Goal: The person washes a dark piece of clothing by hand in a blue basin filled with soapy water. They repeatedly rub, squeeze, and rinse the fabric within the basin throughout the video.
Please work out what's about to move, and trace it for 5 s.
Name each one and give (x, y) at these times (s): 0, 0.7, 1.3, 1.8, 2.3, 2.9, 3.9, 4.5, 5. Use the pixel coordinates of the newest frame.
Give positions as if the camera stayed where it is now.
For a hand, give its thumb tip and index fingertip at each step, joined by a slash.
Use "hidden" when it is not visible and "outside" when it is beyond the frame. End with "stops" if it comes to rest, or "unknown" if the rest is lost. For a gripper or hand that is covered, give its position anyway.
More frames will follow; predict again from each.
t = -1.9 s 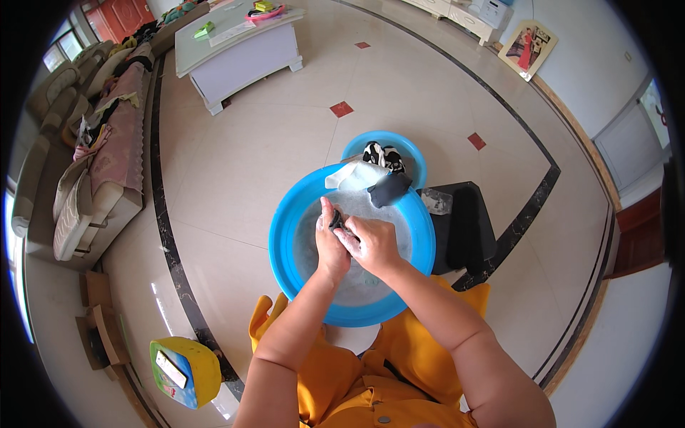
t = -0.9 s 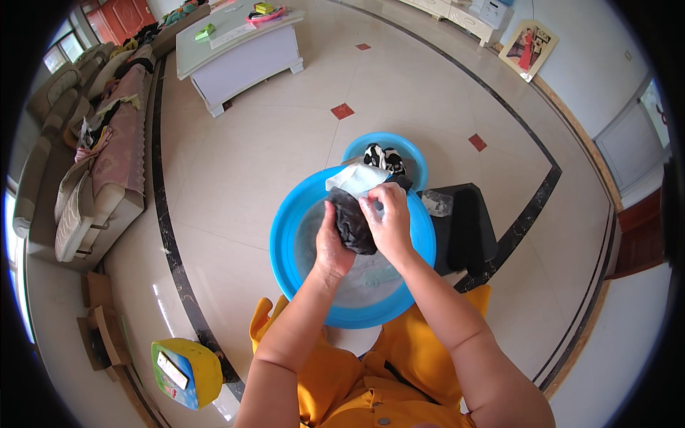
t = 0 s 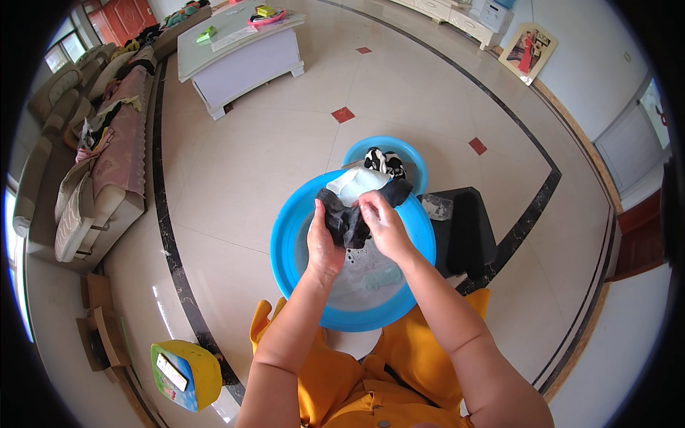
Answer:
dark grey wet sock: (345, 221) (362, 223) (352, 227) (357, 246) (341, 231) (366, 241) (331, 229) (356, 243) (334, 227)
left hand: (314, 201)/(335, 197) (347, 210)/(348, 210) (319, 205)/(335, 211) (341, 217)/(359, 227) (334, 210)/(344, 230) (347, 214)/(364, 225) (306, 204)/(326, 212) (344, 215)/(358, 215) (327, 208)/(339, 214)
right hand: (360, 208)/(357, 205) (370, 198)/(368, 197) (358, 206)/(364, 209) (344, 222)/(359, 231) (333, 242)/(346, 249) (359, 206)/(363, 217) (339, 233)/(346, 225) (352, 215)/(355, 218) (330, 243)/(338, 245)

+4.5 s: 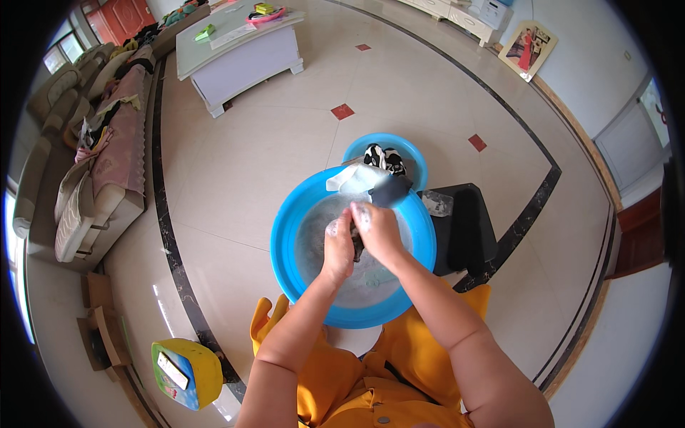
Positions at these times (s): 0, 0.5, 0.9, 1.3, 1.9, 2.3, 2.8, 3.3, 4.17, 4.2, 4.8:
dark grey wet sock: (356, 240) (335, 224) (352, 245) (359, 225) (355, 222) (361, 215) (367, 217) (367, 209) (348, 228) (345, 232) (364, 240)
left hand: (344, 211)/(359, 211) (328, 204)/(339, 211) (336, 211)/(350, 208) (337, 205)/(351, 211) (345, 205)/(345, 214) (354, 218)/(343, 213) (354, 217)/(352, 210) (342, 206)/(343, 207) (328, 201)/(343, 210) (329, 202)/(341, 211) (347, 219)/(361, 214)
right hand: (353, 211)/(356, 214) (331, 239)/(339, 242) (345, 218)/(354, 225) (367, 194)/(367, 213) (359, 209)/(357, 219) (377, 193)/(372, 193) (381, 189)/(378, 187) (389, 183)/(380, 179) (352, 214)/(357, 210) (347, 221)/(351, 216) (355, 207)/(364, 212)

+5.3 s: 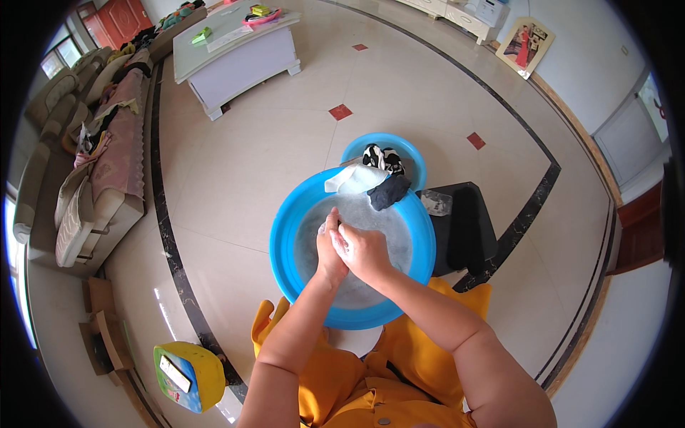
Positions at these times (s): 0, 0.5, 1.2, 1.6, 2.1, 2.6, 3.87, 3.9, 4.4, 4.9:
dark grey wet sock: (340, 225) (373, 240) (371, 225) (353, 213) (335, 221) (363, 236) (360, 228) (359, 227) (354, 227) (360, 251)
left hand: (334, 211)/(342, 221) (361, 224)/(373, 235) (364, 214)/(369, 208) (356, 209)/(349, 200) (321, 202)/(335, 214) (349, 216)/(366, 219) (335, 209)/(350, 203) (333, 208)/(347, 202) (331, 200)/(343, 205) (341, 211)/(359, 224)
right hand: (333, 233)/(342, 238) (363, 199)/(371, 210) (364, 196)/(367, 187) (356, 209)/(358, 208) (336, 232)/(343, 229) (359, 203)/(366, 201) (367, 197)/(364, 199) (366, 197)/(363, 200) (359, 205)/(363, 203) (351, 216)/(359, 220)

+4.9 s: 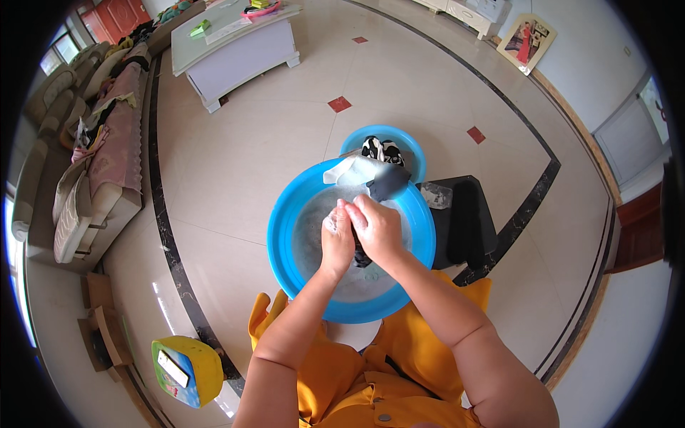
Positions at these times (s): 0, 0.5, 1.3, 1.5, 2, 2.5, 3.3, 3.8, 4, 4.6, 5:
dark grey wet sock: (359, 243) (376, 212) (345, 232) (352, 240) (375, 235) (341, 210) (363, 219) (337, 227) (346, 223) (333, 220) (349, 229)
left hand: (339, 202)/(357, 216) (360, 211)/(363, 220) (332, 197)/(346, 209) (338, 205)/(354, 210) (380, 234)/(385, 222) (324, 195)/(335, 186) (344, 210)/(361, 216) (318, 200)/(335, 209) (331, 201)/(348, 210) (316, 203)/(337, 213) (337, 206)/(353, 208)
right hand: (349, 208)/(358, 211) (390, 184)/(386, 185) (340, 235)/(349, 230) (346, 225)/(355, 225) (373, 194)/(374, 194) (357, 216)/(357, 196) (360, 208)/(370, 197) (331, 245)/(337, 235) (341, 225)/(349, 217) (333, 236)/(338, 234) (348, 218)/(353, 214)

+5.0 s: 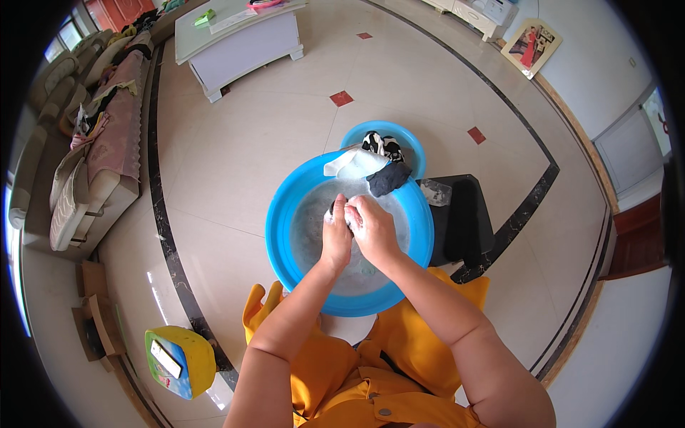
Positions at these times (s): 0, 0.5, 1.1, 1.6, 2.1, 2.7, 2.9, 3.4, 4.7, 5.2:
dark grey wet sock: (349, 221) (366, 199) (358, 206) (345, 220) (367, 233) (363, 245) (370, 230) (358, 197) (357, 244) (357, 240)
left hand: (337, 198)/(353, 200) (343, 196)/(353, 200) (352, 193)/(358, 196) (332, 193)/(346, 198) (356, 204)/(370, 212) (356, 208)/(368, 209) (363, 212)/(376, 216) (364, 201)/(351, 186) (342, 200)/(358, 207) (333, 191)/(344, 205)
right hand: (349, 210)/(354, 207) (390, 171)/(383, 179) (374, 184)/(374, 177) (343, 210)/(352, 202) (366, 186)/(374, 181) (351, 201)/(357, 195) (370, 182)/(377, 179) (372, 178)/(366, 174) (342, 205)/(351, 202) (338, 212)/(345, 210)

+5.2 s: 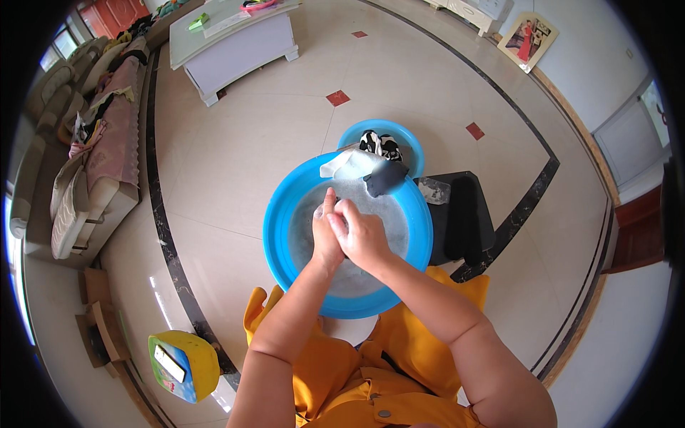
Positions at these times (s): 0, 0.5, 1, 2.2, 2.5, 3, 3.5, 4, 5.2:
dark grey wet sock: (354, 242) (354, 238) (354, 217) (353, 200) (357, 209) (348, 207) (342, 209) (360, 226) (353, 213)
left hand: (329, 193)/(340, 207) (337, 199)/(356, 201) (325, 190)/(336, 188) (326, 188)/(327, 194) (350, 194)/(344, 192) (314, 186)/(334, 188) (316, 187)/(336, 199) (345, 198)/(360, 211) (344, 191)/(346, 197)
right hand: (333, 214)/(340, 212) (345, 198)/(354, 197) (361, 177)/(361, 185) (353, 195)/(360, 193) (352, 200)/(366, 196) (355, 187)/(354, 185) (346, 192)/(350, 191) (355, 187)/(362, 178) (352, 193)/(355, 191)

